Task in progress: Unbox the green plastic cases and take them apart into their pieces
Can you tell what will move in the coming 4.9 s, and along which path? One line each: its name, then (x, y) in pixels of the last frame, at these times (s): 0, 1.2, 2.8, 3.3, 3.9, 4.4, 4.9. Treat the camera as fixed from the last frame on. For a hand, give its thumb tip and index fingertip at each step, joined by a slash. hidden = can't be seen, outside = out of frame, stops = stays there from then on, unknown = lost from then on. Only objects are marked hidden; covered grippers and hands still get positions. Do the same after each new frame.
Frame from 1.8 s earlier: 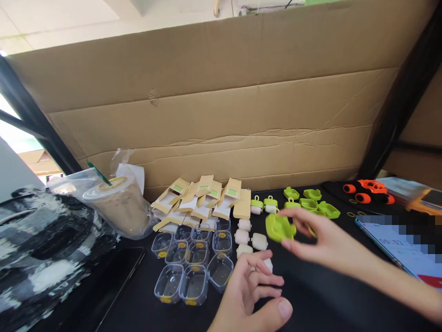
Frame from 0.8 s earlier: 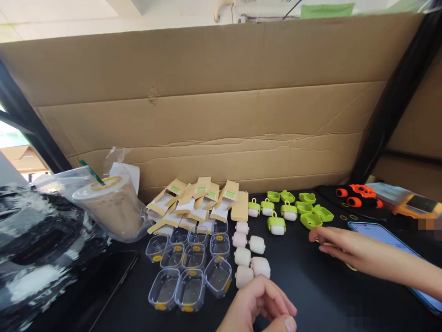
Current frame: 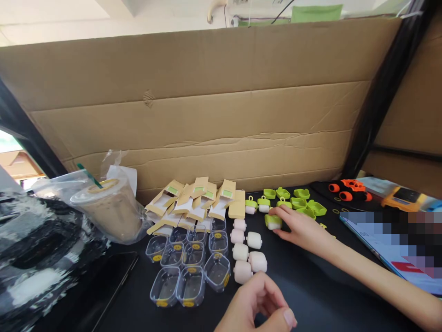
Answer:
green plastic lid: (273, 220) (268, 224) hidden hidden (300, 230) (304, 223) (277, 256)
small white roller: (274, 227) (263, 230) hidden hidden (266, 255) (259, 224) (256, 226)
left hand: (298, 312)/(280, 311) (281, 284)/(281, 300) unknown
right hand: (278, 226)/(270, 218) (271, 236)/(262, 217) unknown

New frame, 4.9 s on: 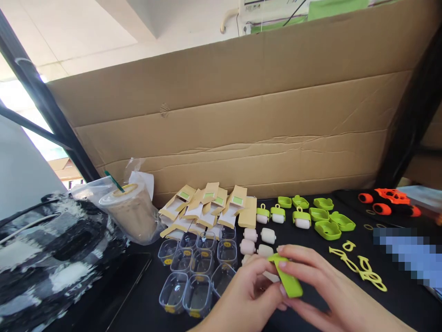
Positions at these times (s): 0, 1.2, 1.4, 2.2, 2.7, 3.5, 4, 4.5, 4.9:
green plastic lid: (287, 277) (279, 294) (297, 297) (332, 208) (266, 197) (267, 203) stops
green plastic lid: (278, 211) (278, 211) (278, 211) (278, 211) (278, 211) (276, 215) (275, 208) (278, 221) (262, 268)
small white roller: (278, 218) (278, 218) (278, 218) (278, 218) (278, 218) (276, 215) (276, 213) (276, 231) (256, 277)
yellow loop strap: hidden (295, 298) (284, 274) (313, 267) (327, 264) stops
yellow loop strap: (278, 206) (278, 206) (278, 206) (278, 206) (278, 206) hidden hidden hidden (273, 254)
left hand: (298, 287)/(293, 284) (288, 308)/(287, 297) (289, 298)/(288, 292) (350, 273)/(328, 255) outside/(310, 303) outside/(297, 322) outside/(300, 317) (280, 292)/(268, 252) (272, 281)/(266, 251)
right hand: (296, 290)/(277, 266) (297, 317)/(276, 273) (308, 300)/(284, 271) (324, 207)/(328, 201) (263, 197)/(262, 192) (275, 212)/(276, 204) (273, 211)/(272, 202) (281, 224)/(279, 217) (283, 290)/(262, 266)

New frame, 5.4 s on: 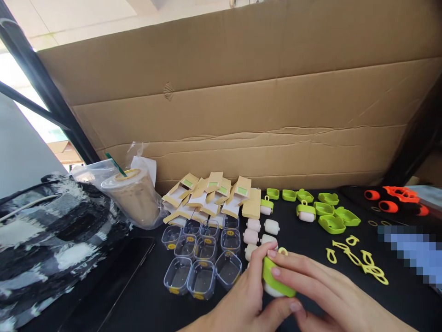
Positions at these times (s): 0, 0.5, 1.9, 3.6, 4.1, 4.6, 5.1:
green plastic lid: (278, 278) (281, 285) (299, 250) (431, 212) (291, 201) (280, 204) (280, 204)
green plastic lid: (267, 204) (267, 204) (267, 204) (267, 204) (267, 204) (267, 204) (273, 196)
small white roller: (274, 290) (275, 295) (279, 274) hidden (298, 255) (290, 250) (290, 250)
yellow loop strap: (282, 252) (267, 260) (276, 245) hidden (326, 243) stops
left hand: (298, 315)/(274, 245) (294, 323)/(276, 244) (288, 253)/(285, 250) (340, 242)/(331, 236) (342, 330)/(322, 275) (283, 311)/(296, 303) (265, 280)/(276, 272)
right hand: (299, 292)/(270, 277) (299, 302)/(264, 276) (296, 265)/(292, 229) (373, 211)/(388, 182) (283, 192)/(286, 190) (272, 200)/(272, 191) (266, 198)/(269, 190)

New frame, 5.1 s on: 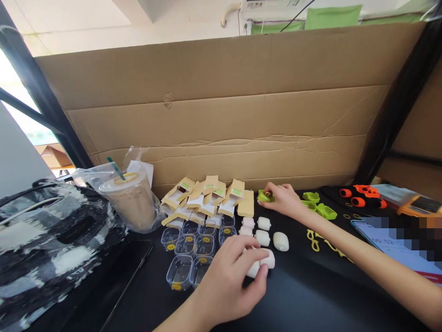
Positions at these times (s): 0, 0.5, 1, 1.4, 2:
green plastic lid: (265, 196) (268, 240) (271, 262) (274, 268) (292, 241)
small white roller: (262, 203) (263, 227) (264, 273) (265, 266) (265, 256)
left hand: (261, 263)/(271, 256) (261, 236)/(273, 247) (286, 284)/(258, 263) (292, 290)/(264, 267) (278, 275)/(268, 250)
right hand: (260, 198)/(262, 191) (280, 254)/(271, 239) (281, 279)/(267, 256) (288, 283)/(275, 274) (297, 257)/(287, 231)

